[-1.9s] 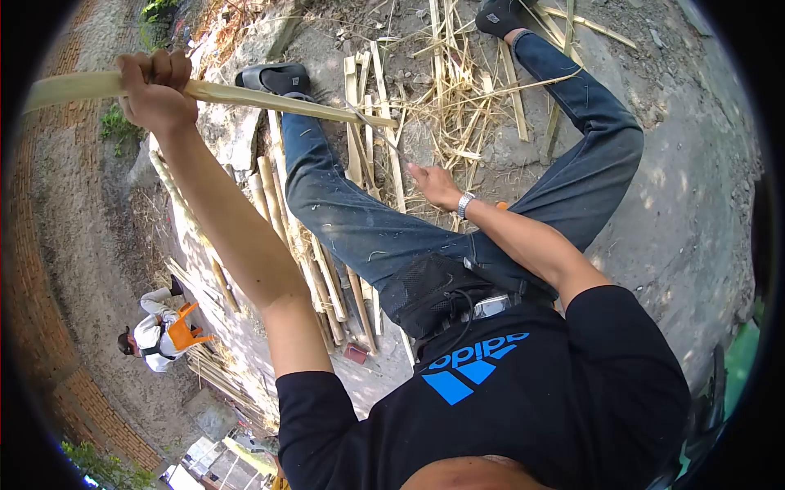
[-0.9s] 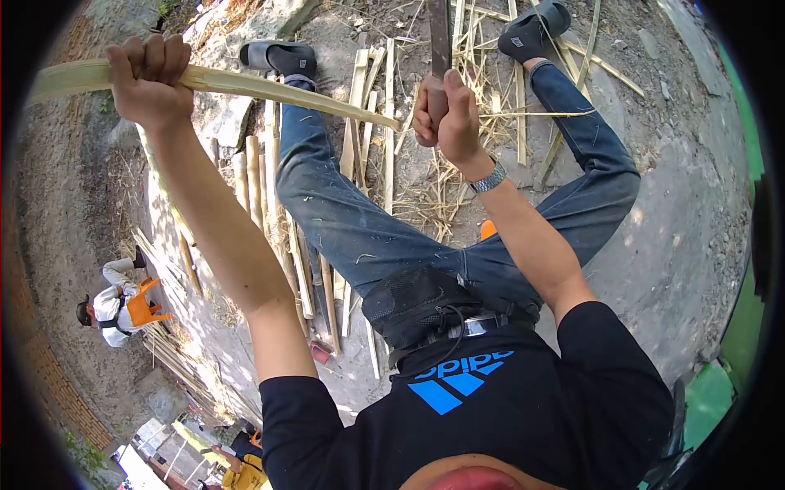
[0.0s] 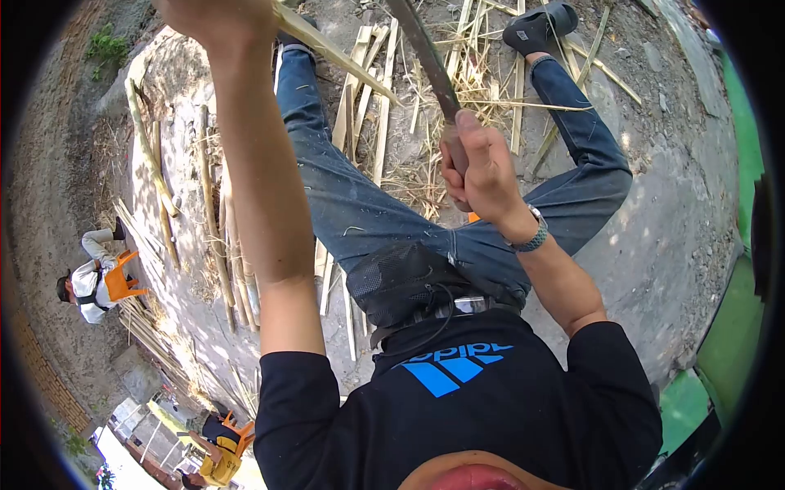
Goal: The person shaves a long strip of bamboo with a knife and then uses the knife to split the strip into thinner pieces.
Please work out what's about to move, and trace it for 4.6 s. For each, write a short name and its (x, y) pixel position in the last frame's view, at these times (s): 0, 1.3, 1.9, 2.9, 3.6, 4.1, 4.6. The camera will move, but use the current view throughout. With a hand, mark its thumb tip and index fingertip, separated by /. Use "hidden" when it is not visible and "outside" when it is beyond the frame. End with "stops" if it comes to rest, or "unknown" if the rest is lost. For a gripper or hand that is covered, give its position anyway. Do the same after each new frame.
long knife with wooden handle: (434, 71) (430, 111) (400, 102) (409, 112) (524, 50) (453, 108) (455, 44)
bamboo strip with dark outer skin: (280, 17) outside (254, 4) outside (238, 30) (224, 109) (212, 54)
right hand: (462, 119)/(461, 174) (447, 134)/(449, 167) (419, 157)/(430, 168) (424, 151)/(431, 161) (486, 99)/(500, 120) (459, 151)/(466, 164) (469, 86)/(443, 122)

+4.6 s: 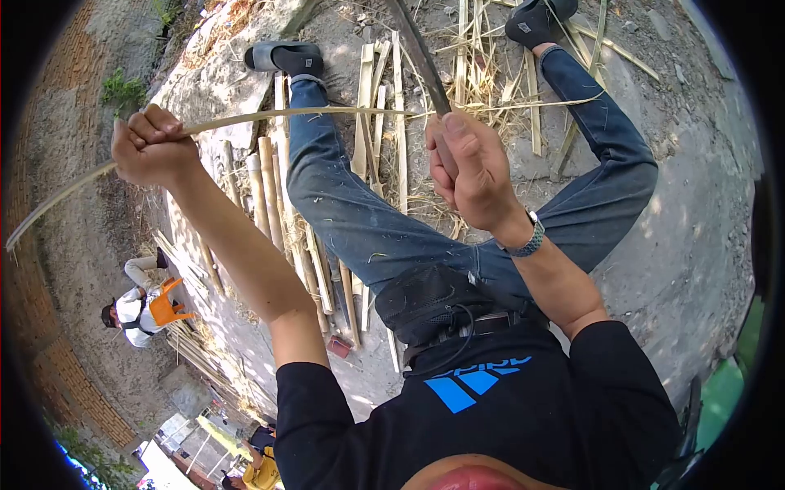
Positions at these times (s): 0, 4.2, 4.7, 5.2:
long knife with wooden handle: (427, 73) hidden (444, 143) (444, 103)
bamboo strip with dark outer skin: (202, 126) hidden (209, 86) (196, 94)

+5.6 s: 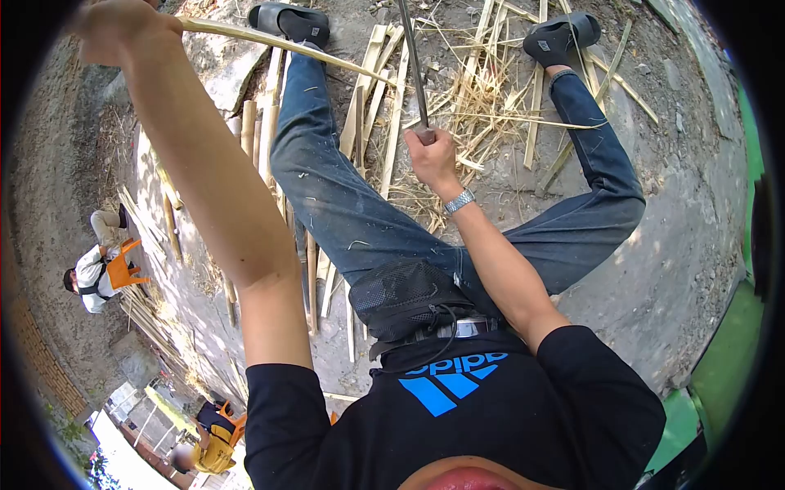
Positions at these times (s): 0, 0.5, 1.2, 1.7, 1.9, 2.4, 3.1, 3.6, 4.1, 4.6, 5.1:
long knife with wooden handle: (416, 76) (425, 110) (425, 125) (425, 68) (437, 158) (446, 62) (419, 138) (436, 77) (465, 100) (460, 108) (472, 111)
bamboo strip with dark outer skin: (221, 29) (203, 38) (193, 47) (216, 30) (216, 24) (218, 26) (244, 5) (221, 28) (151, 85) (180, 149) (90, 172)
right hand: (409, 136)/(416, 151) (423, 154)/(426, 163) (431, 165)/(436, 170) (417, 132)/(426, 143) (432, 174)/(438, 179) (419, 131)/(426, 140) (425, 172)/(432, 178) (431, 140)/(436, 149) (446, 164)/(450, 171) (451, 167)/(455, 174) (457, 166)/(466, 173)

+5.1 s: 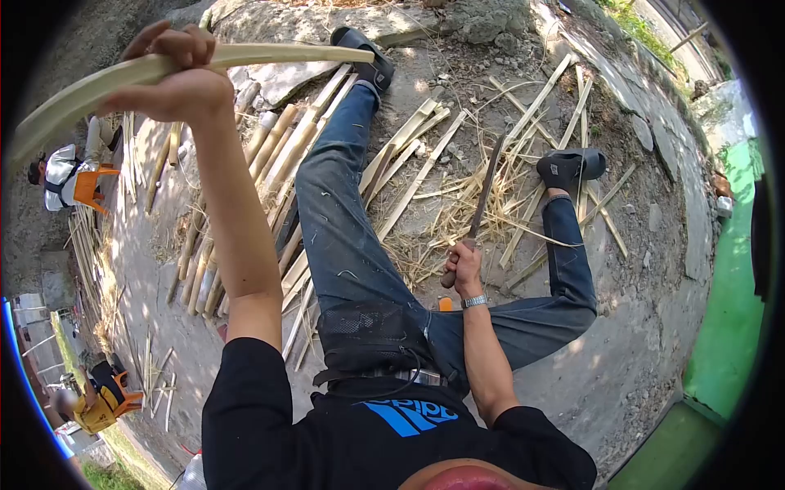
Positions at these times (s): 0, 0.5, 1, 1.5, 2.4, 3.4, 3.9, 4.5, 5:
long knife with wooden handle: (483, 202) (474, 205) (456, 208) (467, 205) (475, 205) (493, 207) (518, 179) (483, 190) (647, 188)
bamboo strip with dark outer skin: (208, 55) (239, 106) (254, 138) (286, 222) hidden hidden hidden hidden hidden
pale bamboo strip with a knot: hidden hidden hidden hidden (288, 211) (272, 45) (381, 66) (423, 28) (427, 47)
left hand: (97, 132)/(175, 21) (237, 115)/(237, 122) (248, 186)/(245, 191) (338, 173)/(340, 170) (276, 287)/(267, 280) unknown
right hand: (454, 242)/(459, 250) (451, 239)/(452, 246) (438, 242)/(439, 247) (446, 238)/(447, 244) (455, 235)/(453, 244) (468, 233)/(465, 242) (518, 223)/(492, 242) (488, 232)/(474, 258) (576, 186)/(569, 203)

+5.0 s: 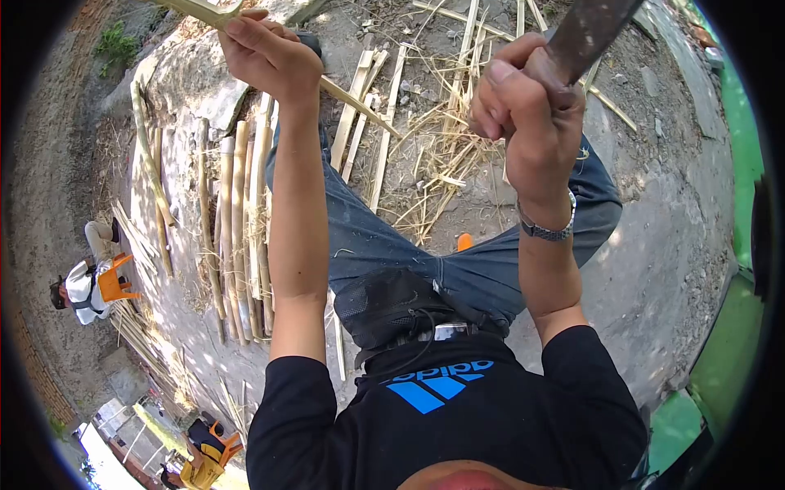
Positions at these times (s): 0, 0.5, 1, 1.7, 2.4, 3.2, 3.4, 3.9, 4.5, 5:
long knife with wooden handle: (589, 31) (418, 137) (529, 14) (430, 100) (419, 105) (421, 96) (439, 74) (417, 110) (395, 124) (407, 87)
pale bamboo strip with a knot: (251, 31) (241, 44) (254, 41) (280, 11) (268, 10) (231, 28) (179, 53) (220, 68) (232, 48) (229, 64)
left hand: (226, 23)/(267, 17) (226, 38)/(270, 39) (232, 29)/(271, 36) outside outside/(289, 7) (205, 16)/(242, 23) (139, 43)/(187, 45) (169, 50)/(204, 56) (190, 25)/(228, 41) (174, 43)/(218, 52)
right hand: (481, 73)/(487, 97) (422, 179)/(430, 185) (483, 47)/(502, 76) (435, 141)/(452, 152) (418, 157)/(428, 160) (417, 166)/(429, 169) (424, 154)/(441, 157) (407, 172)/(419, 180) (404, 177)/(413, 179) (409, 152)/(423, 161)

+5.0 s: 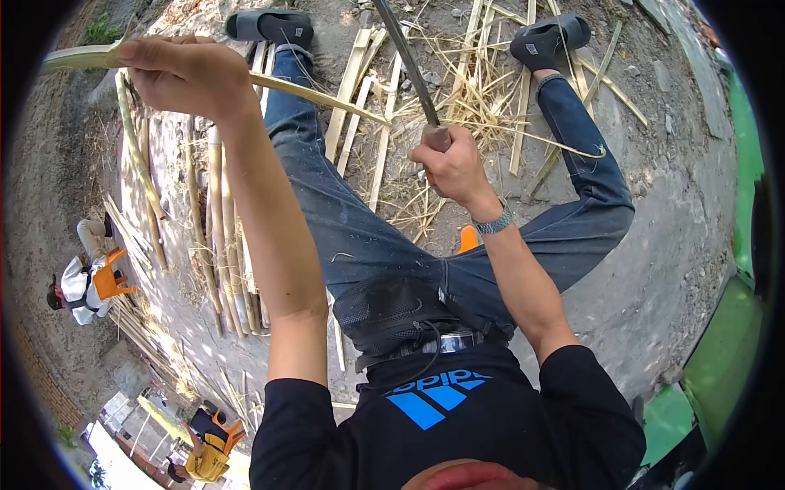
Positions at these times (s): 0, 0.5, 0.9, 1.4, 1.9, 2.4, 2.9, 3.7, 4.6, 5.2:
long knife with wooden handle: (415, 76) (400, 139) (368, 64) (380, 129) (410, 91) (467, 90) (398, 54) (384, 97) (400, 72) (381, 76)
pale bamboo strip with a knot: (190, 64) (157, 99) (158, 110) (173, 100) (200, 95) (183, 91) (187, 92) (210, 49) (188, 79) (188, 92)
left hand: (117, 51)/(177, 50) (100, 100)/(152, 92) (89, 135)/(145, 96) (107, 121)/(161, 100) (195, 41)/(201, 89) (161, 26)/(163, 86) (175, 26)/(171, 83) outside/(196, 41) (181, 27)/(174, 71) (178, 46)/(177, 81)
right hand: (416, 152)/(431, 162) (416, 188)/(421, 190) (384, 152)/(408, 160) (400, 159)/(404, 192) (428, 161)/(428, 186) (480, 139)/(462, 170) (445, 126)/(440, 158) (414, 164)/(412, 186) (419, 133)/(413, 171) (411, 140)/(409, 171)

